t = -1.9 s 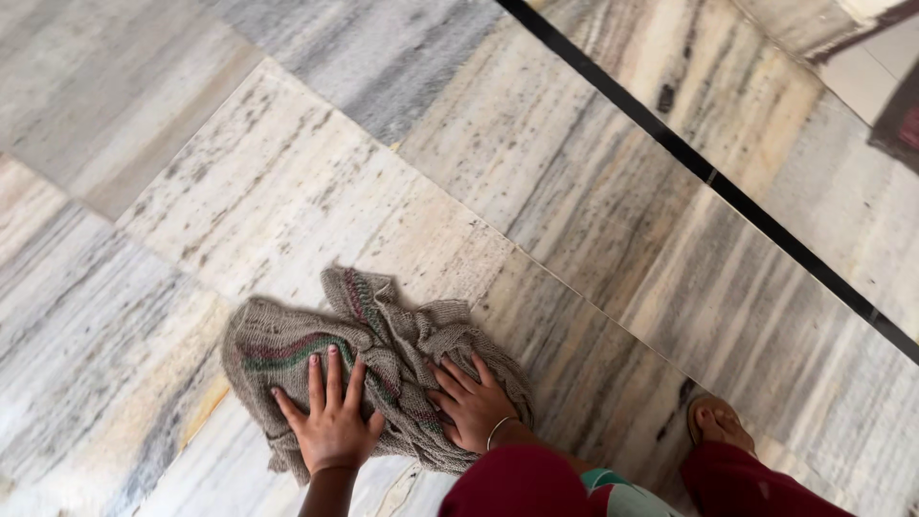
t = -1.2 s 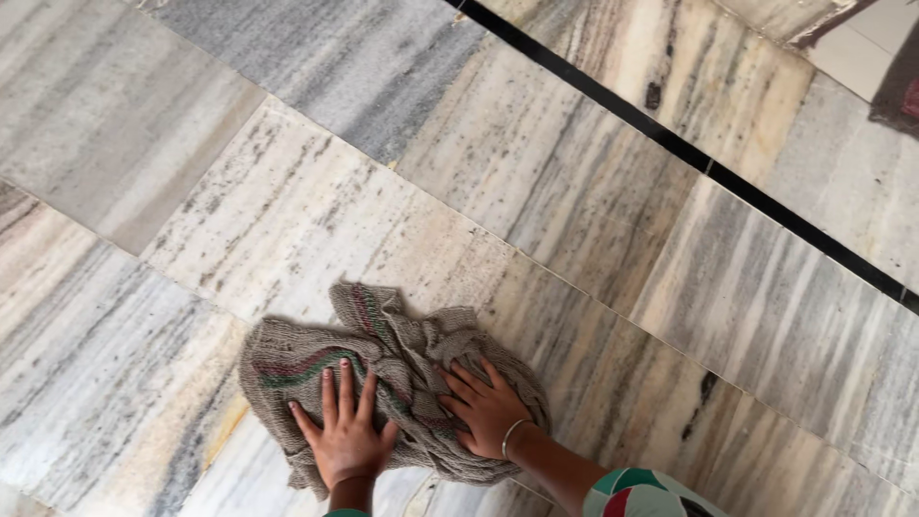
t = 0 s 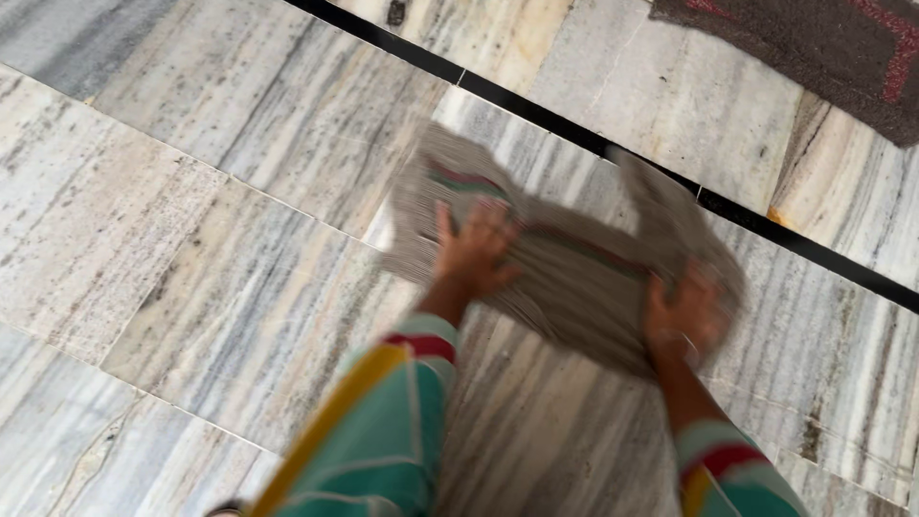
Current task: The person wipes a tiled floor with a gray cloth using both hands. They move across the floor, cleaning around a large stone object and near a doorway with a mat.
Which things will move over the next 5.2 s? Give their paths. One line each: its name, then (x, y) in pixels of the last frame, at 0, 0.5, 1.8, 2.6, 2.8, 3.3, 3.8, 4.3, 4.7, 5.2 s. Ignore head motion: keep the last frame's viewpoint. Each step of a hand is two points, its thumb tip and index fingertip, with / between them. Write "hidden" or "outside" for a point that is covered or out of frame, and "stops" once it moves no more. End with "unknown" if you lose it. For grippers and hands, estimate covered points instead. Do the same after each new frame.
gray striped cloth: (567, 266) (648, 374) outside (561, 300) (493, 376) outside (692, 306) (379, 311) (436, 392) (783, 466)
left hand: (522, 272)/(516, 223) (628, 380)/(642, 334) outside (553, 313)/(544, 271) (477, 414)/(463, 366) outside/(723, 516) (656, 286)/(649, 239) (342, 341)/(308, 310) (423, 410)/(388, 381) (779, 498)/(789, 447)
right hand: (651, 282)/(695, 262) (772, 418)/(823, 446) (724, 514)/(730, 482) (559, 304)/(575, 278) (494, 409)/(503, 364) outside (723, 295)/(758, 287) (404, 339)/(397, 291) (483, 421)/(472, 381) (876, 479)/(913, 480)

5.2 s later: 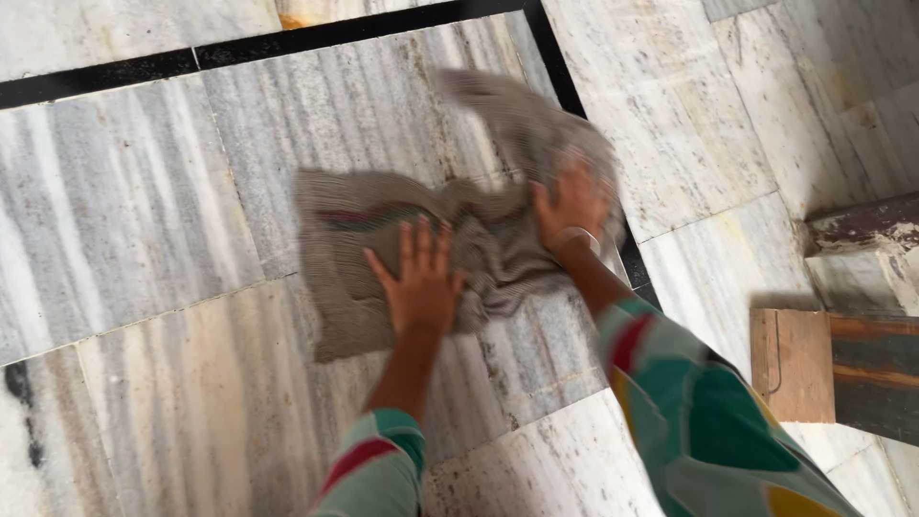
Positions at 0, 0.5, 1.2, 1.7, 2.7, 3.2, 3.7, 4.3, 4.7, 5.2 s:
gray striped cloth: (467, 237) (585, 348) (150, 333) outside outside (159, 447) outside (22, 457) outside outside
left hand: (465, 269)/(445, 222) (557, 394)/(554, 340) (65, 407)/(0, 377) outside outside outside/(59, 486) outside outside outside outside
right hand: (534, 184)/(565, 158) (651, 328)/(684, 324) (166, 320)/(188, 263) outside outside (251, 392)/(285, 347) outside (37, 427)/(28, 400) outside outside

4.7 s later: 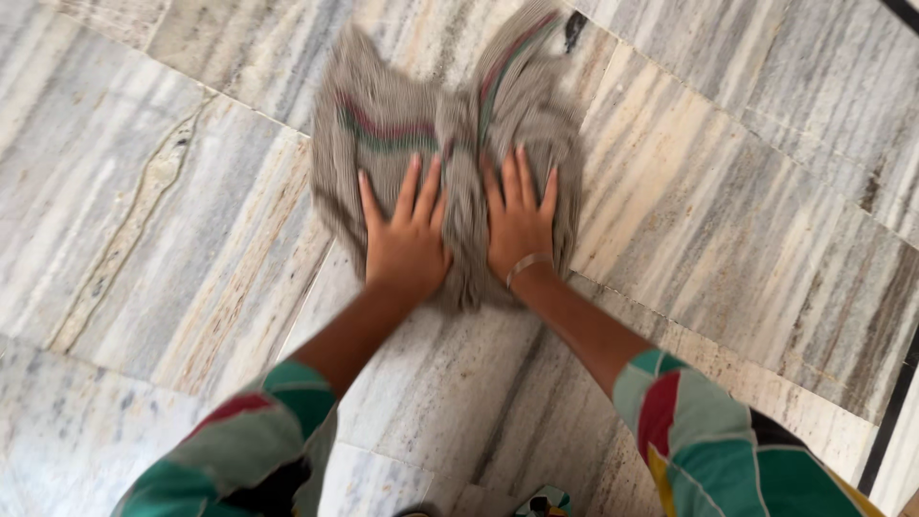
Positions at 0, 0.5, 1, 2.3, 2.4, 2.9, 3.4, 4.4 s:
gray striped cloth: (452, 165) (417, 307) (422, 306) (590, 162) (515, 216) (458, 222) (398, 76) (485, 102)
left hand: (449, 244)/(442, 186) (429, 356)/(422, 308) (451, 376)/(443, 327) (406, 223)/(430, 172) (335, 222)/(345, 186) (343, 193)/(346, 160) (392, 83)/(375, 31) (507, 133)/(493, 84)
right hand: (502, 218)/(489, 157) (459, 259)/(454, 211) (472, 251)/(455, 216) (750, 265)/(688, 252) (563, 360)/(553, 339) (554, 170)/(556, 110) (393, 87)/(418, 36) (504, 137)/(525, 93)

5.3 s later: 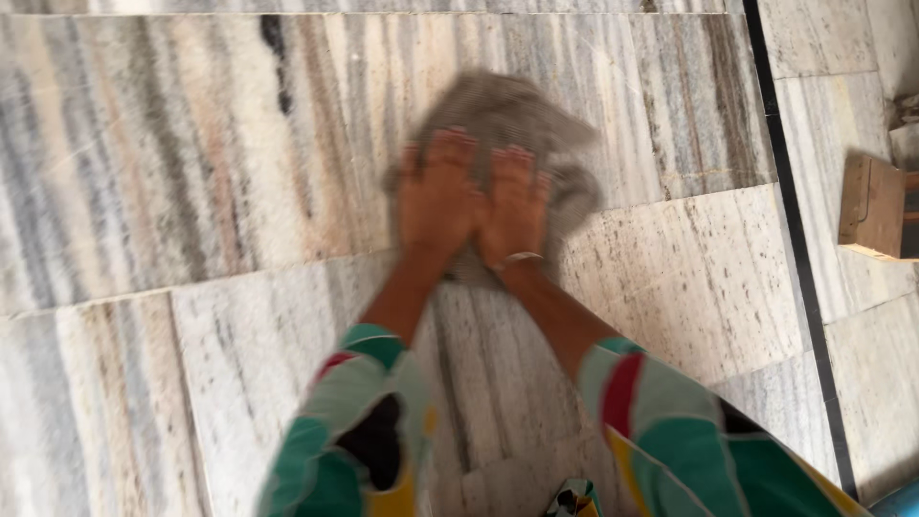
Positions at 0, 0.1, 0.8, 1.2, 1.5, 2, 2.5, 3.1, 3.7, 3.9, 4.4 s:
gray striped cloth: (491, 172) (404, 175) (388, 308) (676, 87) (784, 93) (777, 305) (870, 366) (791, 176) (858, 363) (871, 399) (815, 428)
wooden bench with dark panel: (883, 208) (883, 208) (883, 208) (883, 208) (883, 208) (912, 207) outside outside outside outside outside
left hand: (471, 184)/(465, 137) (379, 200)/(362, 154) (381, 351)/(338, 310) (847, 158)/(806, 118) outside unknown
right hand: (474, 187)/(502, 149) (382, 205)/(404, 157) (404, 327)/(375, 288) (671, 105)/(678, 68) (754, 147)/(764, 122) (752, 309)/(750, 280) (858, 364)/(891, 373) (756, 196)/(764, 157) (859, 377)/(886, 371) (869, 410)/(903, 412) (801, 446)/(840, 442)

